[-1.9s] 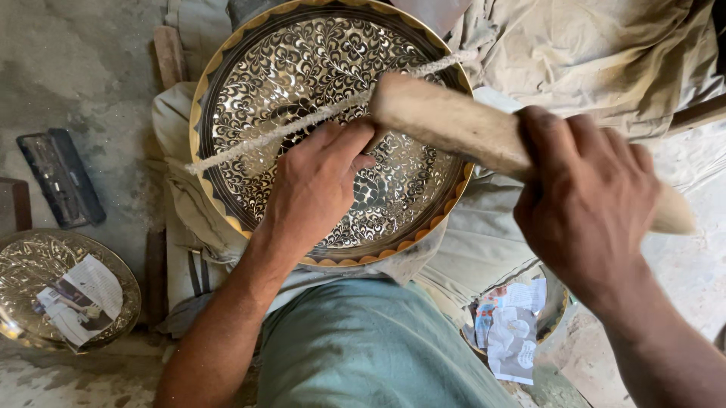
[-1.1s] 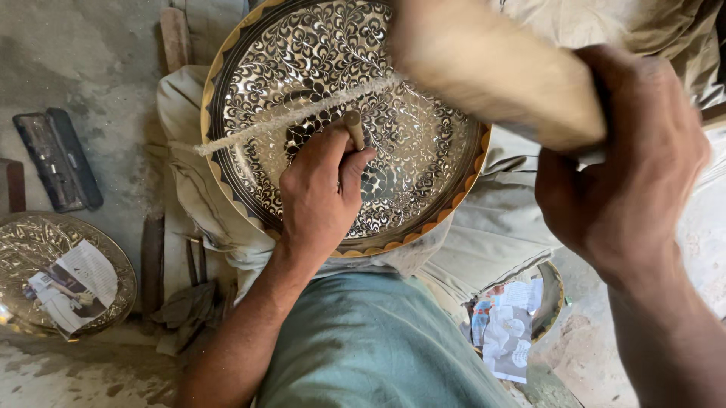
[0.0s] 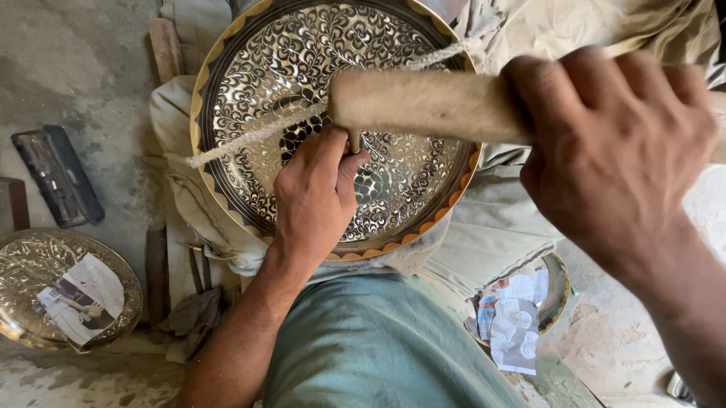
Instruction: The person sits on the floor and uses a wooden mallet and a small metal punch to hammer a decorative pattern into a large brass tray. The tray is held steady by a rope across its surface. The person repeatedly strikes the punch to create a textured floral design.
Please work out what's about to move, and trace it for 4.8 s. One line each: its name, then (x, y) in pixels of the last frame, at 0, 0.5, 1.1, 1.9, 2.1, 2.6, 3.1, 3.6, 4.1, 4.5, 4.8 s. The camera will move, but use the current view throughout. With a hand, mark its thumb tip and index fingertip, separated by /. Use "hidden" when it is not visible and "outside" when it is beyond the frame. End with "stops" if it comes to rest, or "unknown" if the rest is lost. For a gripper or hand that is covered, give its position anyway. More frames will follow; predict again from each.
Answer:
flat wooden mallet stick: (539, 111) (532, 102) (539, 124) (588, 123) (567, 146) (544, 115) (517, 121) (525, 115) (513, 105) (525, 110) (510, 118)
small metal punch: (354, 141) (356, 134) (359, 140) (373, 128) (363, 134) (340, 141) (340, 148) (342, 149) stops
left hand: (365, 152)/(349, 135) (364, 155)/(356, 129) (360, 153)/(358, 126) (367, 146)/(367, 124) (364, 151)/(362, 126) (356, 163)/(344, 142) stops
right hand: (548, 122)/(534, 70) (525, 115)/(530, 68) (538, 130)/(537, 74) (536, 147)/(547, 106) (568, 144)/(563, 115) (562, 137)/(553, 85) (516, 116)/(502, 77) (515, 112)/(504, 62) (520, 128)/(514, 67) (515, 132)/(509, 73) (524, 127)/(509, 66)

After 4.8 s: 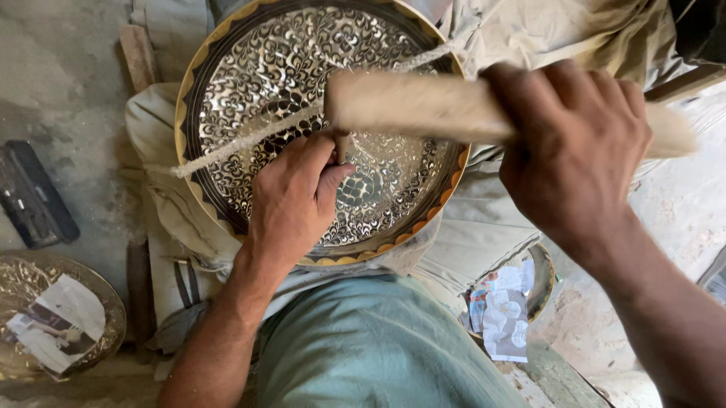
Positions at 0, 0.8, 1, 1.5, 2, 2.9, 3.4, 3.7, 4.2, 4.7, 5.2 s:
flat wooden mallet stick: (505, 113) (527, 143) (511, 140) (526, 131) (502, 107) (461, 103) (462, 97) (463, 91) (495, 102) (468, 102) (479, 129)
small metal punch: (341, 147) (346, 146) (347, 145) (361, 136) (314, 159) (318, 162) (318, 162) (318, 160) (322, 163) (323, 159) (325, 155)
left hand: (352, 164)/(340, 146) (351, 163)/(342, 140) (351, 161)/(343, 138) (355, 157)/(354, 134) (337, 171)/(320, 162) (340, 169)/(323, 170) (340, 171)/(321, 171) (339, 173)/(322, 162) (339, 172)/(321, 164) (341, 171)/(323, 157) (341, 169)/(326, 154)
right hand: (517, 122)/(503, 64) (529, 139)/(519, 106) (517, 147)/(519, 114) (531, 136)/(531, 111) (526, 118)/(512, 68) (457, 108)/(452, 68) (471, 80)/(456, 66) (472, 96)/(461, 79) (493, 102)/(465, 62) (465, 109)/(466, 84) (503, 140)/(498, 117)

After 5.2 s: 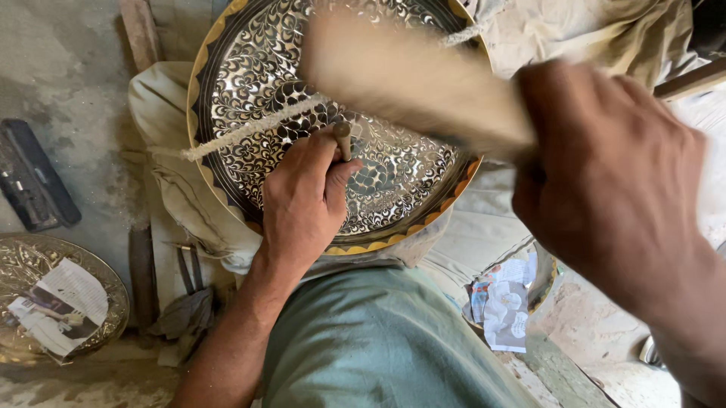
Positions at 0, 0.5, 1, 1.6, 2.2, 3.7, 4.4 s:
flat wooden mallet stick: (510, 119) (539, 131) (536, 112) (630, 118) (504, 237) (532, 135) (553, 187)
small metal punch: (344, 143) (350, 143) (357, 135) (237, 166) (226, 273) (340, 145) (367, 141)
left hand: (359, 158)/(344, 142) (359, 155)/(350, 130) (363, 152)/(353, 124) (282, 179)/(261, 167) (275, 290)/(244, 261) (364, 151)/(348, 139) (368, 167)/(362, 142)
right hand: (535, 131)/(533, 106) (549, 137)/(536, 102) (552, 113)/(544, 80) (543, 168)/(592, 143) (484, 239)/(509, 218) (527, 127)/(488, 88) (503, 220)/(530, 204)

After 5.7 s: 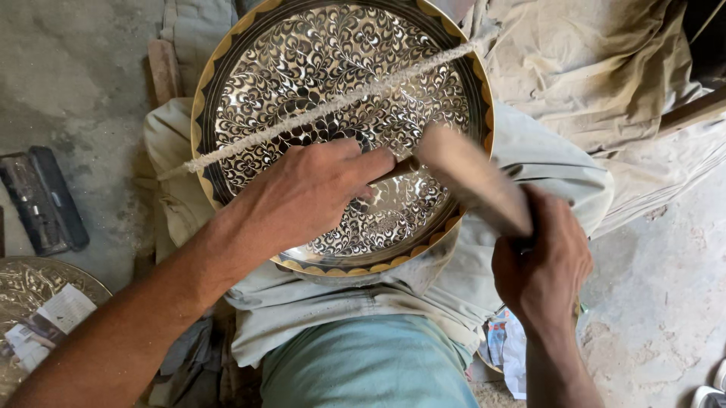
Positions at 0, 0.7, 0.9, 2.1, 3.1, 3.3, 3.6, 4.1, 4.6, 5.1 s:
flat wooden mallet stick: (505, 206) (534, 217) (508, 216) (603, 189) (577, 226) (513, 224) (563, 221) (520, 242) (492, 237) (533, 236)
small metal punch: (391, 171) (392, 176) (393, 175) (373, 156) (399, 177) (401, 177) (400, 180) (401, 182) (405, 185) (407, 186)
left hand: (357, 178)/(380, 166) (347, 179)/(382, 165) (347, 178)/(381, 168) (365, 180)/(370, 153) (361, 172)/(386, 166) (355, 173)/(390, 163) (351, 172)/(390, 165) (354, 173)/(393, 167) (357, 170)/(394, 167) (369, 175)/(399, 170)
right hand: (505, 234)/(518, 191) (501, 240)/(529, 204) (506, 246)/(527, 206) (549, 229)/(593, 196) (500, 256)/(542, 219) (493, 248)/(524, 214) (482, 246)/(524, 216) (475, 251)/(502, 233) (490, 253)/(513, 222) (473, 254)/(502, 232)

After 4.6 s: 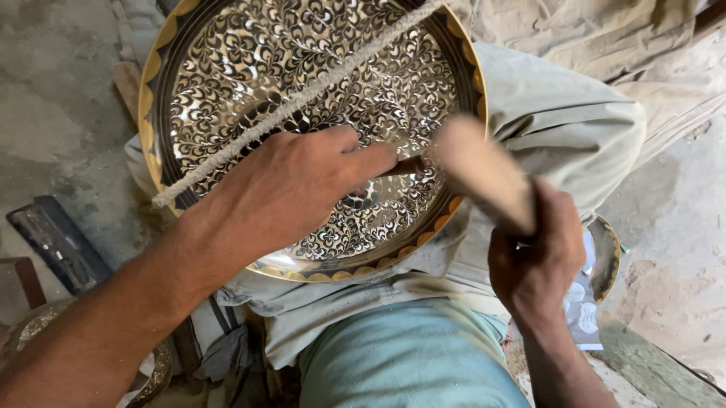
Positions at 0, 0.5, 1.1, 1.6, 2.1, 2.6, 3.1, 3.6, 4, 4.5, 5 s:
flat wooden mallet stick: (510, 202) (557, 194) (511, 196) (553, 172) (582, 173) (517, 178) (555, 194) (586, 197) (582, 193) (533, 174) (605, 167)
small metal punch: (399, 168) (401, 168) (399, 165) (380, 135) (397, 147) (401, 149) (398, 154) (399, 156) (405, 155) (404, 129) (399, 131)
left hand: (343, 161)/(384, 150) (357, 165)/(390, 151) (347, 158)/(380, 150) (356, 159)/(366, 131) (343, 158)/(377, 140) (338, 153)/(381, 137) (342, 159)/(385, 143) (347, 158)/(389, 142) (346, 149)/(395, 137) (354, 134)/(384, 120) (369, 149)/(389, 123)
right hand: (511, 220)/(532, 182) (491, 225)/(521, 195) (519, 202)/(528, 166) (571, 193)/(571, 152) (523, 196)/(577, 140) (519, 180)/(533, 146) (513, 209)/(545, 179) (510, 214)/(555, 178) (498, 221)/(543, 190) (529, 210)/(547, 167) (550, 167)/(613, 113)

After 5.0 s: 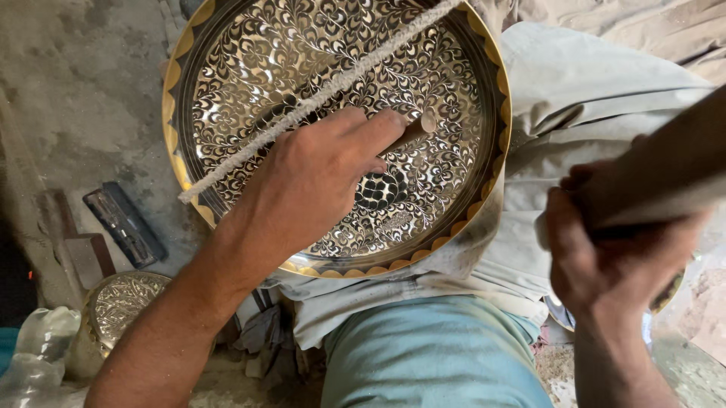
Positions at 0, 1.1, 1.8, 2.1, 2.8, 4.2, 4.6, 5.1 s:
flat wooden mallet stick: (641, 187) (673, 207) (687, 192) outside (462, 30) (498, 103) (405, 144) (362, 144)
small metal punch: (408, 134) (216, 341) (301, 221) (318, 192) hidden hidden hidden hidden
left hand: (376, 153)/(398, 125) (266, 348)/(224, 321) (341, 206)/(319, 202) (349, 169)/(326, 176) (358, 183)/(351, 178) (376, 170)/(362, 172) (380, 182)/(374, 187) (379, 185)/(375, 187)
right hand: (573, 183)/(659, 120) (627, 214)/(660, 190) (631, 204)/(666, 182) (701, 117)/outside (330, 99)/(222, 65) (414, 99)/(319, 30) (350, 114)/(284, 74) (402, 103)/(329, 39)

